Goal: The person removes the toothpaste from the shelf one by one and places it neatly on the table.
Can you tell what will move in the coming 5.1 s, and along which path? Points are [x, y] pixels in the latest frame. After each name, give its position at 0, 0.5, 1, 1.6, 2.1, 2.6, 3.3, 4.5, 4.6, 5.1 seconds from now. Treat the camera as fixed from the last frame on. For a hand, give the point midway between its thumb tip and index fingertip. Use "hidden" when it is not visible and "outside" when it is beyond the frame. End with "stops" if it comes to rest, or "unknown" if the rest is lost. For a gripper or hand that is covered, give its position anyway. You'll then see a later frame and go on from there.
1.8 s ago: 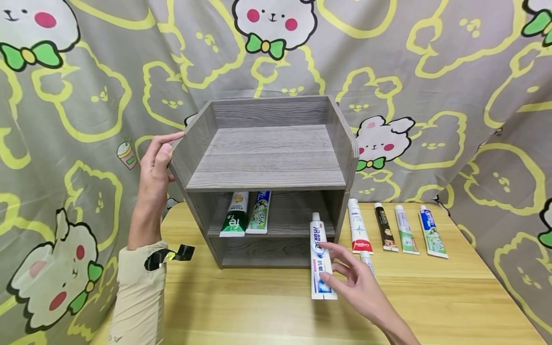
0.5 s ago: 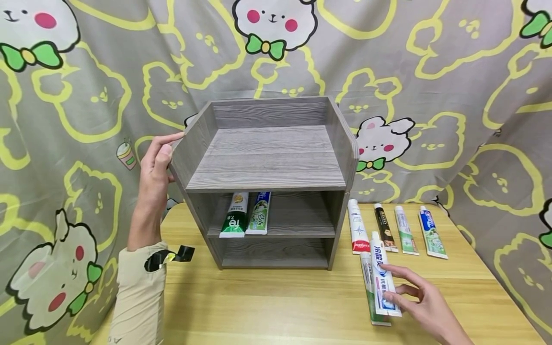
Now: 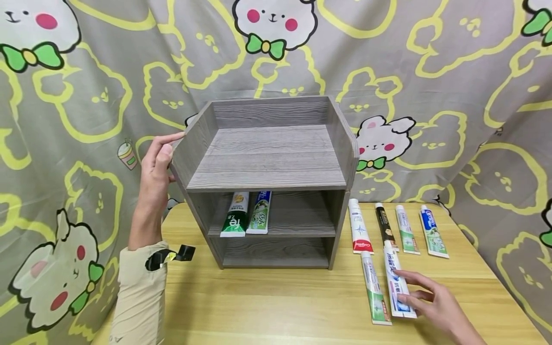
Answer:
white toothpaste tube with blue lettering: [397, 282] [403, 285] [407, 286] [413, 288] stops
blue and green Crest toothpaste tube: [260, 211] [260, 211] [260, 211] [260, 211] [260, 211] [260, 211] [260, 211] [262, 202] [263, 201] [271, 212]
right hand: [399, 287] [405, 291] [408, 295] [404, 286] [368, 276] [317, 259] [269, 219] [257, 206] [258, 206] [267, 213]

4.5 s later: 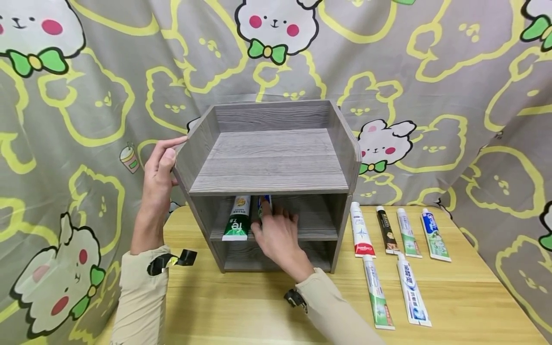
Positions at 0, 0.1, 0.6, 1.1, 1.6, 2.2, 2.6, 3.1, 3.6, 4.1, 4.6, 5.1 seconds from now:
blue and green Crest toothpaste tube: [264, 205] [265, 204] [273, 215] [278, 225] [283, 236] [298, 247] [311, 252] [326, 262] [349, 270] [384, 271] [413, 277] [428, 283]
right hand: [259, 209] [260, 209] [270, 216] [280, 226] [279, 242] [295, 254] [309, 260] [328, 268] [352, 276] [389, 275] [419, 279] [434, 286]

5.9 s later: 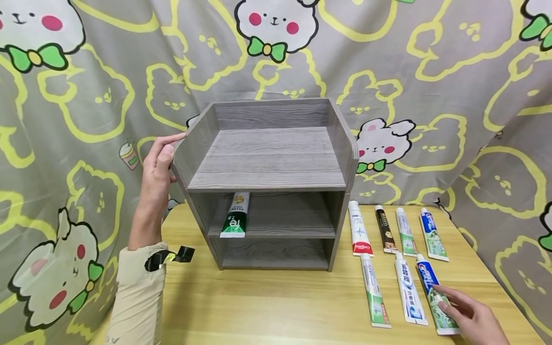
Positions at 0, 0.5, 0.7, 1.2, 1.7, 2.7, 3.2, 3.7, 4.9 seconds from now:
right hand: [438, 296] [437, 296] [440, 297] [441, 297] [438, 285] [353, 266] [304, 250] [265, 225] [227, 205]

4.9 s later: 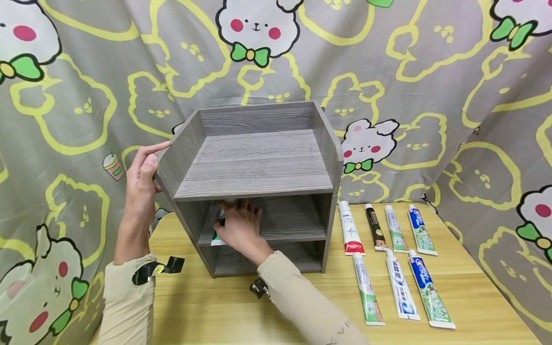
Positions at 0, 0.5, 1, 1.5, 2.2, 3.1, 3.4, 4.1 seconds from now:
white and dark green toothpaste tube: [221, 221] [223, 221] [231, 225] [239, 234] [258, 249] [301, 266] [316, 269] [382, 267]
right hand: [216, 212] [215, 214] [222, 220] [232, 230] [255, 251] [303, 270] [319, 273] [390, 272]

